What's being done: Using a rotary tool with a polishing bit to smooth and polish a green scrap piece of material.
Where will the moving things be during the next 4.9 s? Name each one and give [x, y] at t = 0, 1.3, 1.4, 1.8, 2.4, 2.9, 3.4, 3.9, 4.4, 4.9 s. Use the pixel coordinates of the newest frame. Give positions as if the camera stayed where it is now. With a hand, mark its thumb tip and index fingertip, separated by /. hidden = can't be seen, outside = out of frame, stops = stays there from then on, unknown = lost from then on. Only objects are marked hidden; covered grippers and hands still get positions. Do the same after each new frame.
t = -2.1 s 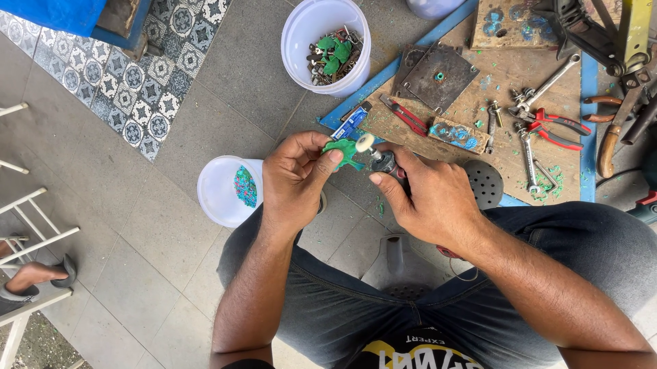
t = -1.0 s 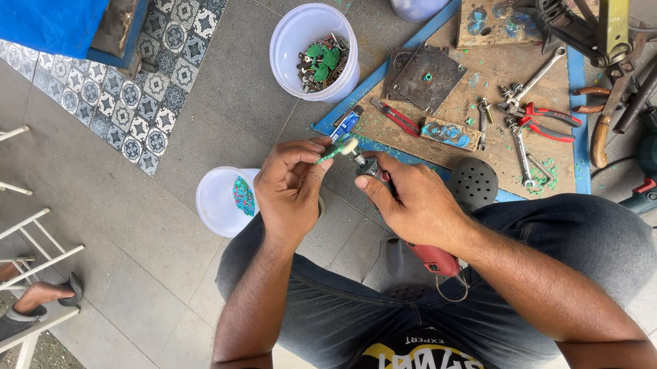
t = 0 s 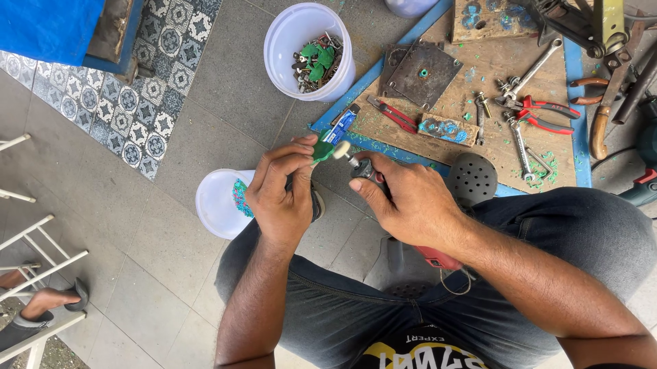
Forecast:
red rotary tool with polishing bit: [377, 179] [378, 176] [375, 177] [376, 176] [373, 176] [377, 180] [375, 182] [376, 182] [385, 175] [401, 182]
left hand: [311, 156]/[308, 158] [319, 161]/[312, 157] [320, 161]/[313, 157] [320, 161]/[308, 153] [315, 162]/[299, 151] [318, 164]/[303, 163] [322, 163]/[307, 167] [321, 162]/[306, 164] [319, 159]/[302, 145] [309, 141]/[310, 136]
right hand: [353, 186]/[363, 160] [354, 180]/[360, 148] [352, 183]/[359, 149] [354, 180]/[360, 147] [352, 184]/[359, 147] [352, 185]/[362, 168] [350, 186]/[354, 162] [351, 189]/[358, 163] [364, 179]/[368, 146] [377, 168]/[378, 146]

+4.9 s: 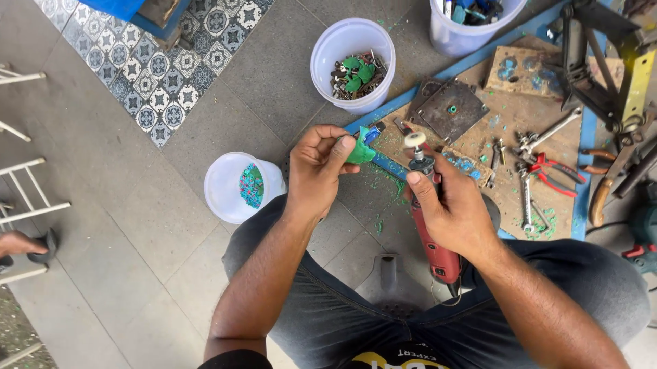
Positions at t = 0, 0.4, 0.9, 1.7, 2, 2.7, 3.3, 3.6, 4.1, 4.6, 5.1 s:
flat green plastic piece: [359, 150] [364, 147] [368, 151] [348, 141] [351, 141] [350, 143] [355, 147] [364, 160] [371, 175] [372, 176] [374, 167]
red rotary tool with polishing bit: [428, 195] [426, 190] [416, 193] [409, 198] [413, 195] [410, 192] [418, 189] [421, 195] [416, 191] [411, 185] [416, 182]
left hand: [349, 140]/[348, 136] [360, 150]/[358, 145] [364, 154]/[361, 152] [360, 164]/[359, 157] [364, 165]/[363, 159] [359, 170]/[361, 162] [362, 174]/[362, 166] [359, 160]/[359, 150] [366, 163]/[375, 156] [367, 167]/[378, 156] [367, 169]/[375, 150]
right hand: [411, 177]/[411, 159] [408, 181]/[408, 160] [395, 187]/[409, 163] [387, 196]/[397, 170] [391, 189]/[401, 164] [390, 195]/[401, 164] [395, 190]/[407, 161] [399, 195]/[407, 167] [393, 196]/[399, 164] [393, 192]/[400, 159] [398, 189]/[407, 156]

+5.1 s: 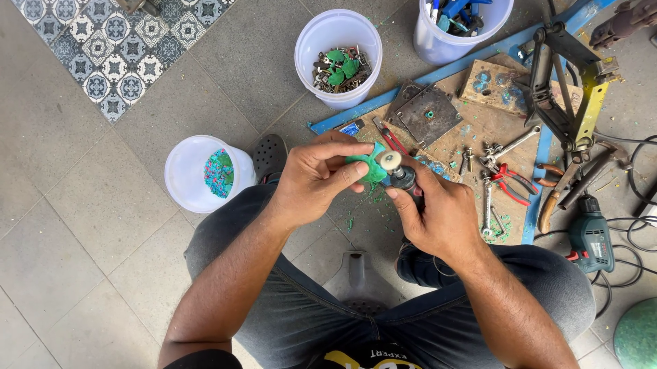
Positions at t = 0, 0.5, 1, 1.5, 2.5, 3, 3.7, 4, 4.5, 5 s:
flat green plastic piece: [370, 167] [374, 166] [375, 164] [372, 163] [367, 181] [374, 184] [375, 187] stops
red rotary tool with polishing bit: [409, 186] [409, 182] [411, 184] [408, 184] [415, 193] [427, 190] [421, 187] [422, 186] [421, 185] [441, 175]
left hand: [362, 168]/[372, 149] [363, 170]/[372, 152] [364, 170]/[370, 151] [362, 169]/[367, 149] [355, 176]/[362, 158] [362, 180]/[372, 163] [362, 180]/[373, 165] stops
right hand: [390, 191]/[401, 158] [391, 188]/[401, 159] [390, 189]/[401, 156] [389, 192]/[403, 158] [396, 203]/[400, 167] [404, 197]/[418, 158] [401, 193]/[414, 150] [410, 187]/[413, 146] [413, 188]/[408, 150] [430, 172]/[437, 136]

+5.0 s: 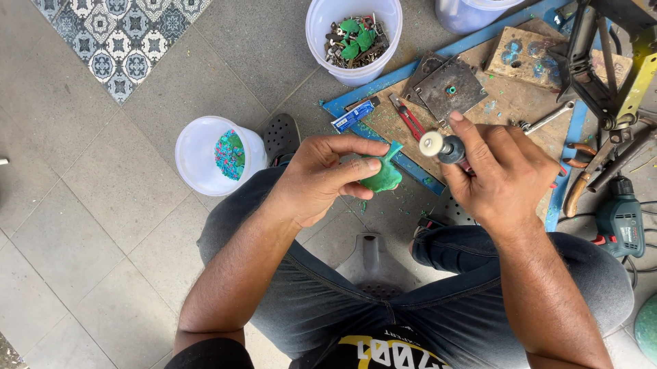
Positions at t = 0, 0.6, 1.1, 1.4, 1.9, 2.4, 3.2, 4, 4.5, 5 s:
flat green plastic piece: [384, 173] [384, 174] [383, 163] [395, 173] [398, 168] [399, 165] [382, 161] [395, 155] [378, 145] [390, 154]
red rotary tool with polishing bit: [458, 157] [431, 185] [429, 185] [430, 178] [436, 174] stops
left hand: [374, 165]/[385, 151] [385, 178]/[385, 139] [378, 166]/[383, 154] [381, 175]/[388, 170] [381, 175]/[390, 172] [383, 168]/[386, 163] [373, 150]/[383, 141] [386, 162]/[384, 150] [376, 156]/[370, 144] [377, 163]/[378, 144]
right hand: [446, 153]/[455, 114] [396, 194]/[396, 163] [397, 186]/[414, 167] [408, 170]/[409, 164] [407, 169]/[413, 157] [413, 167]/[416, 150] [403, 173]/[412, 146] [414, 163]/[421, 152] [404, 173]/[435, 149] [405, 173]/[440, 147]

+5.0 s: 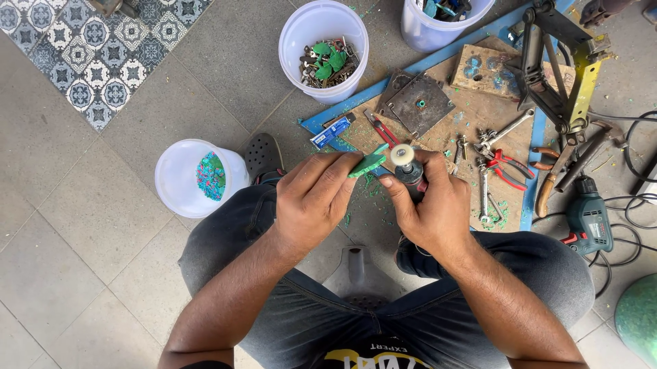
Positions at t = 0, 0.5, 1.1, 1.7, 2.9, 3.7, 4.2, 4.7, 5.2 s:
flat green plastic piece: [368, 163] [336, 144] [340, 159] [341, 163] [357, 154] [363, 155] [356, 156] [351, 149] [354, 150]
red rotary tool with polishing bit: [413, 182] [407, 193] [392, 199] [392, 197] [413, 180] [406, 181] stops
left hand: [356, 173]/[356, 154] [332, 151]/[337, 134] [334, 166]/[337, 145] [336, 174]/[336, 152] [355, 166]/[345, 150] [358, 171]/[349, 154] [355, 168]/[344, 151] [350, 161]/[339, 145] [352, 162]/[341, 148]
right hand: [382, 181]/[412, 156] [383, 198]/[409, 170] [370, 206]/[380, 173] [369, 205]/[382, 172] [392, 181]/[408, 154] [383, 184]/[401, 154] [390, 179]/[407, 154] [382, 186]/[402, 158] [383, 184]/[401, 155]

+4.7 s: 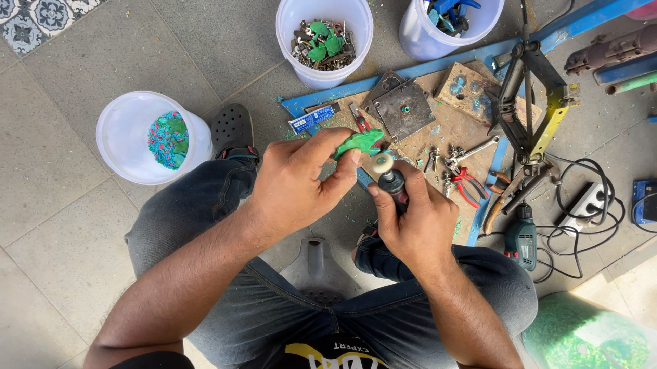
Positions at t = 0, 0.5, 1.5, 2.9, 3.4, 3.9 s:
flat green plastic piece: [360, 142] [362, 144] [371, 158] [336, 135] [351, 145] [342, 144]
red rotary tool with polishing bit: [397, 190] [400, 187] [382, 195] [380, 194] [375, 192] [388, 193]
left hand: [356, 155]/[350, 136] [356, 157]/[350, 139] [353, 163]/[363, 147] [334, 143]/[334, 128] [347, 155]/[344, 134] [344, 157]/[342, 133]
right hand: [372, 187]/[398, 163] [374, 186]/[398, 159] [362, 188]/[371, 170] [359, 196]/[375, 171] [352, 195]/[369, 171] [363, 188]/[380, 170]

